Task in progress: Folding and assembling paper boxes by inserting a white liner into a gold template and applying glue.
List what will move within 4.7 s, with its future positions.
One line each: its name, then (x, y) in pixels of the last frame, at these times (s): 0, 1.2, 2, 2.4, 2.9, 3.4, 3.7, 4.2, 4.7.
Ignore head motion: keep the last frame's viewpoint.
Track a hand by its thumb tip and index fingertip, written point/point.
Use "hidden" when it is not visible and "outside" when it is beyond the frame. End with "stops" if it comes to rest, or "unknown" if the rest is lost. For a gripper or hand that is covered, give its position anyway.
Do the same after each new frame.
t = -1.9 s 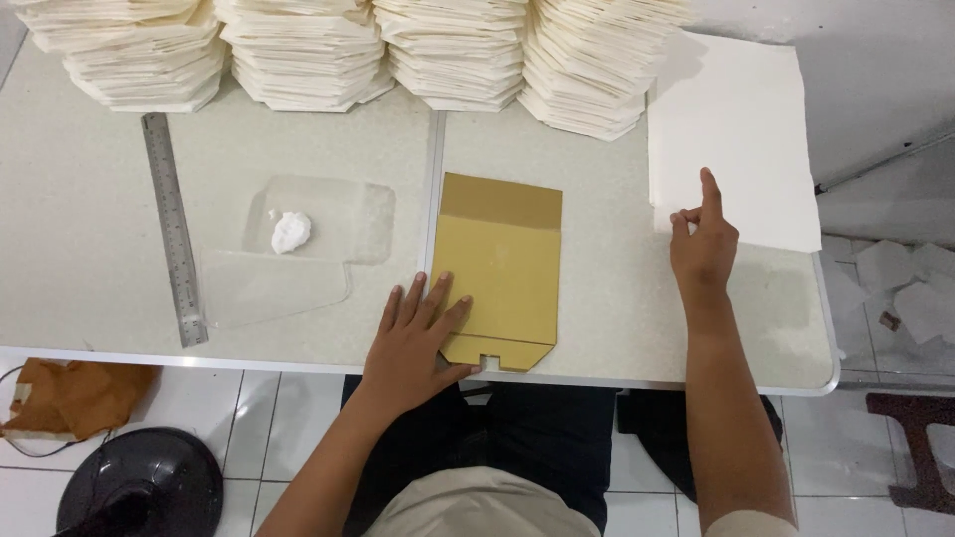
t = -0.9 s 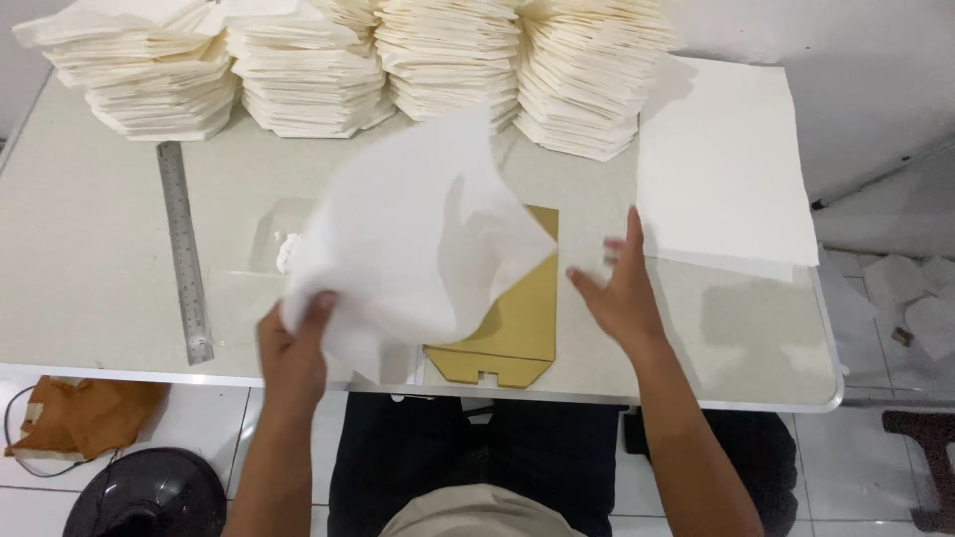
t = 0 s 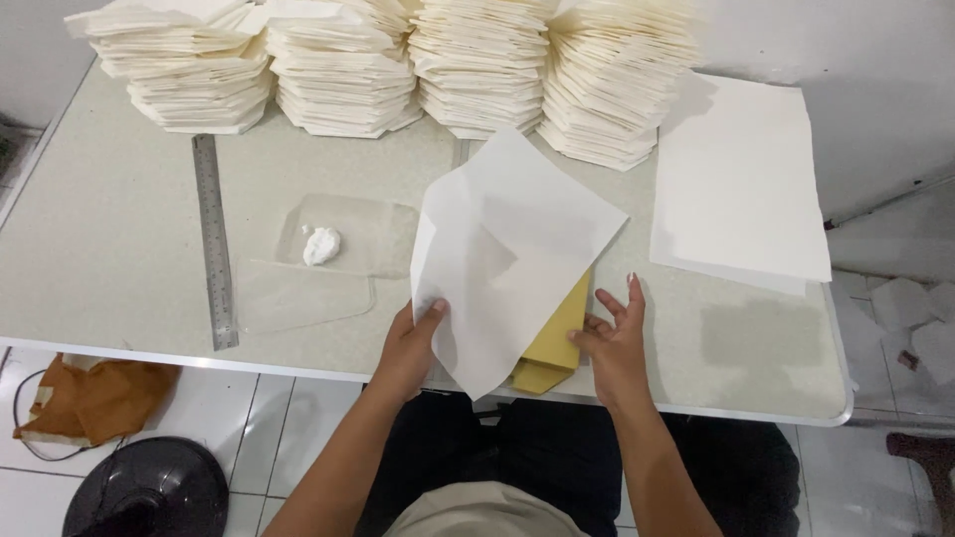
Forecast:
white paper liner sheet: (507, 254) (539, 286) (547, 315) (532, 305) stops
gold hinged folding template: (555, 336) (874, 276) (564, 279) (567, 253) (546, 233) (541, 226) (536, 223) (526, 227) (522, 231)
left hand: (444, 297)/(441, 294) (460, 334)/(464, 316) (526, 344)/(496, 282) (526, 353)/(494, 280) (509, 336)/(482, 270) (499, 327)/(474, 268) (493, 323)/(473, 268) (504, 352)/(463, 265) (501, 360)/(460, 269)
right hand: (571, 339)/(637, 280) (925, 350)/outside (625, 304)/(678, 244) (629, 245)/(699, 205) (574, 310)/(604, 255) (572, 307)/(600, 258) (574, 310)/(595, 260) (554, 342)/(587, 272) (578, 239)/(622, 168)

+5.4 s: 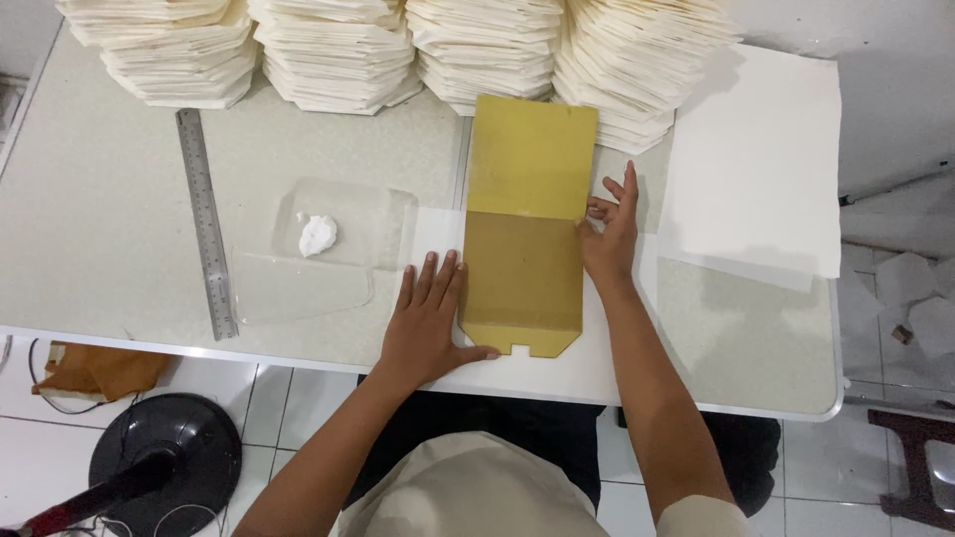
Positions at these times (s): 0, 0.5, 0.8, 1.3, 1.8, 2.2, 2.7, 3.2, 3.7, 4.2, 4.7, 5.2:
white paper liner sheet: (528, 304) (528, 304) (528, 304) (528, 304) (528, 304) (528, 304) (528, 304) (527, 306) (525, 302) (527, 305) (543, 314) (561, 313)
gold hinged folding template: (527, 228) (529, 228) (529, 228) (529, 228) (529, 228) (530, 230) (530, 232) (537, 235) (541, 233) (541, 236) (541, 234) (550, 227)
left hand: (499, 356)/(464, 266) (500, 352)/(465, 266) (499, 353)/(465, 266) (495, 354)/(463, 266) (492, 350)/(464, 267) (493, 355)/(465, 269) (491, 356)/(465, 271) (469, 283)/(457, 214) (463, 277)/(443, 215) (463, 272)/(443, 218) (470, 259)/(449, 196) (530, 275)/(546, 241)
right hand: (587, 226)/(636, 166) (614, 239)/(651, 181) (602, 231)/(642, 170) (611, 236)/(642, 176) (607, 238)/(638, 179) (593, 240)/(633, 180) (588, 241)/(628, 182) (593, 245)/(629, 184) stops

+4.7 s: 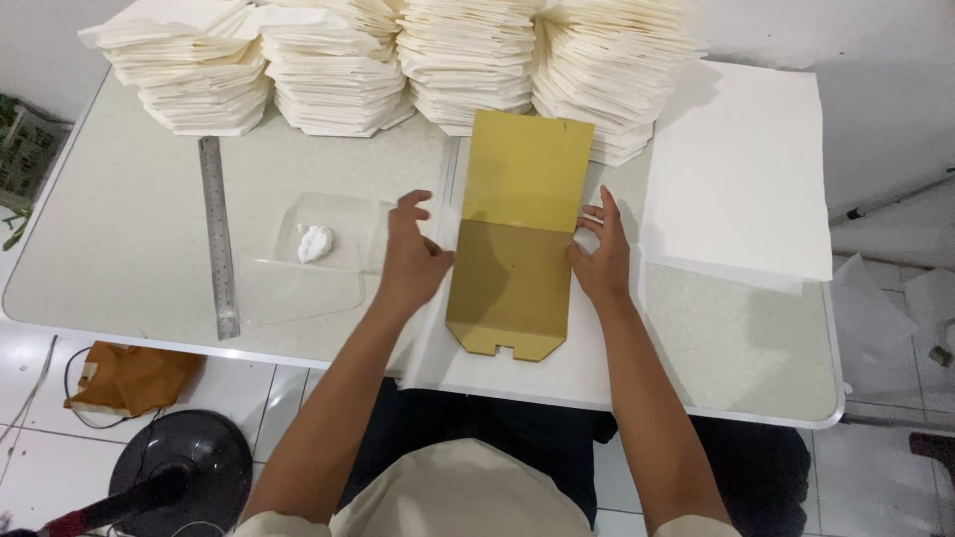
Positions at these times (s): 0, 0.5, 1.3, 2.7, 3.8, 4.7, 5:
white paper liner sheet: (516, 310) (543, 316) stops
left hand: (447, 258)/(427, 201) (512, 279)/(526, 246) (513, 282)/(523, 243) (481, 331)/(484, 286) (505, 303)/(510, 264) (518, 306)/(519, 263) (510, 304)/(514, 262)
right hand: (574, 248)/(605, 189) (576, 247)/(604, 189) (573, 247)/(599, 189) (505, 283)/(557, 217) (539, 294)/(604, 233) (294, 300)/(307, 242) (293, 293)/(316, 245)

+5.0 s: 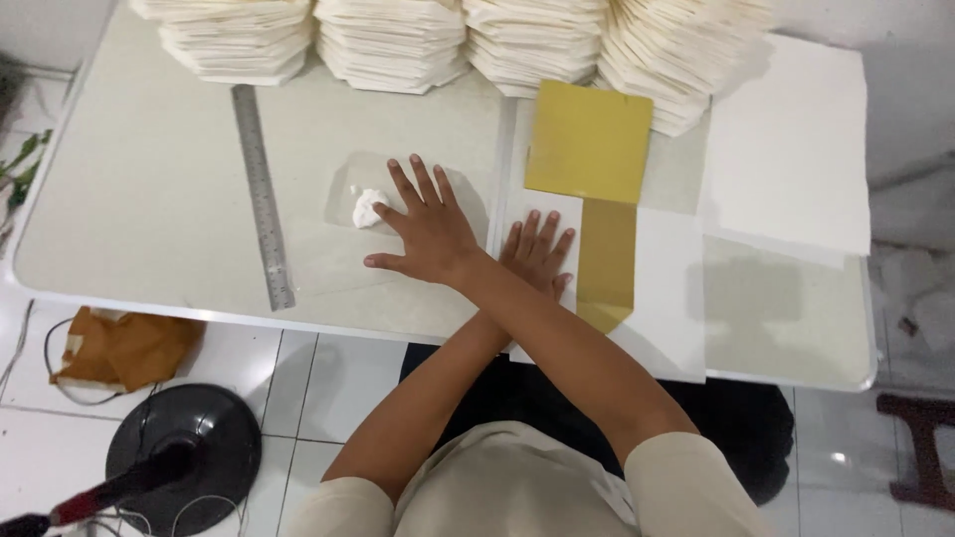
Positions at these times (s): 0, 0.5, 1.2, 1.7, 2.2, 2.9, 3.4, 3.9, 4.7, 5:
right hand: (362, 260)/(377, 209) (534, 244)/(565, 188) (562, 250)/(578, 217) (564, 258)/(575, 233) (569, 262)/(580, 223) (570, 263)/(579, 223) (576, 243)/(587, 201) (558, 239)/(573, 198) (575, 246)/(585, 203) (564, 261)/(570, 223)

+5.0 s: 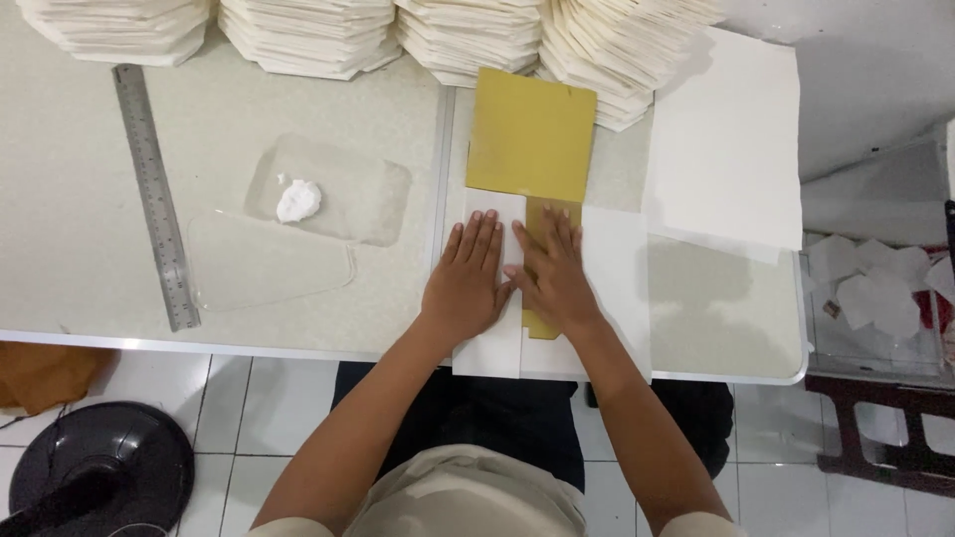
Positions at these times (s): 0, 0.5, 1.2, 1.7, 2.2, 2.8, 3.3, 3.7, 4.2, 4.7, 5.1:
right hand: (507, 266)/(513, 225) (511, 278)/(519, 233) (510, 274)/(517, 233) (518, 264)/(522, 225) (352, 257)/(346, 187) (279, 266)/(297, 204) (449, 238)/(457, 184) (523, 318)/(525, 282) (513, 347)/(522, 313) (501, 381)/(514, 339) (472, 399)/(515, 330)

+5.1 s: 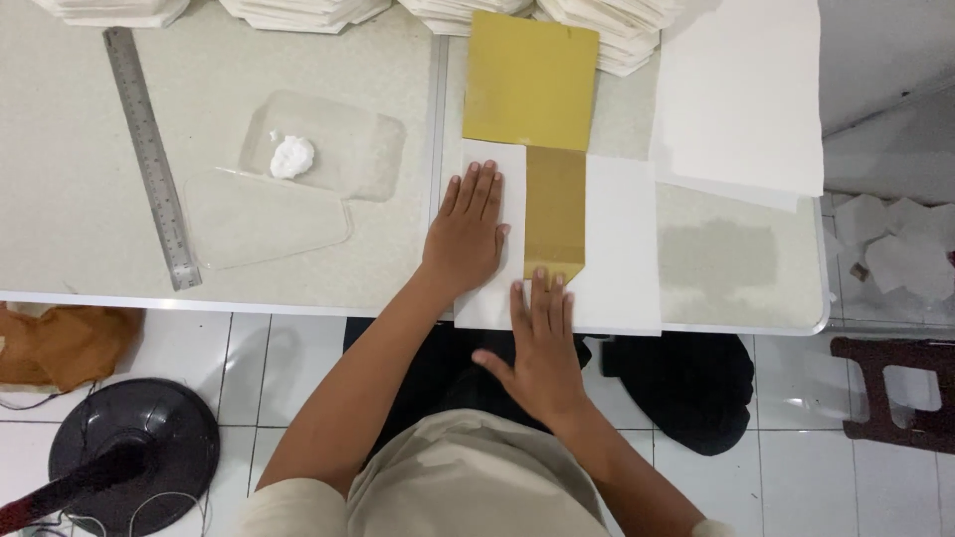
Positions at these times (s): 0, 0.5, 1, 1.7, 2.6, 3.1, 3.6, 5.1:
white paper liner sheet: (557, 239) (557, 239) (557, 239) (557, 239) (557, 239) (557, 239) (551, 239) (522, 238)
right hand: (472, 354)/(514, 283) (469, 356)/(513, 286) (469, 348)/(515, 278) (471, 371)/(514, 294) (493, 355)/(520, 298) (534, 352)/(554, 303) (604, 278)/(683, 230) (515, 244)/(515, 176)

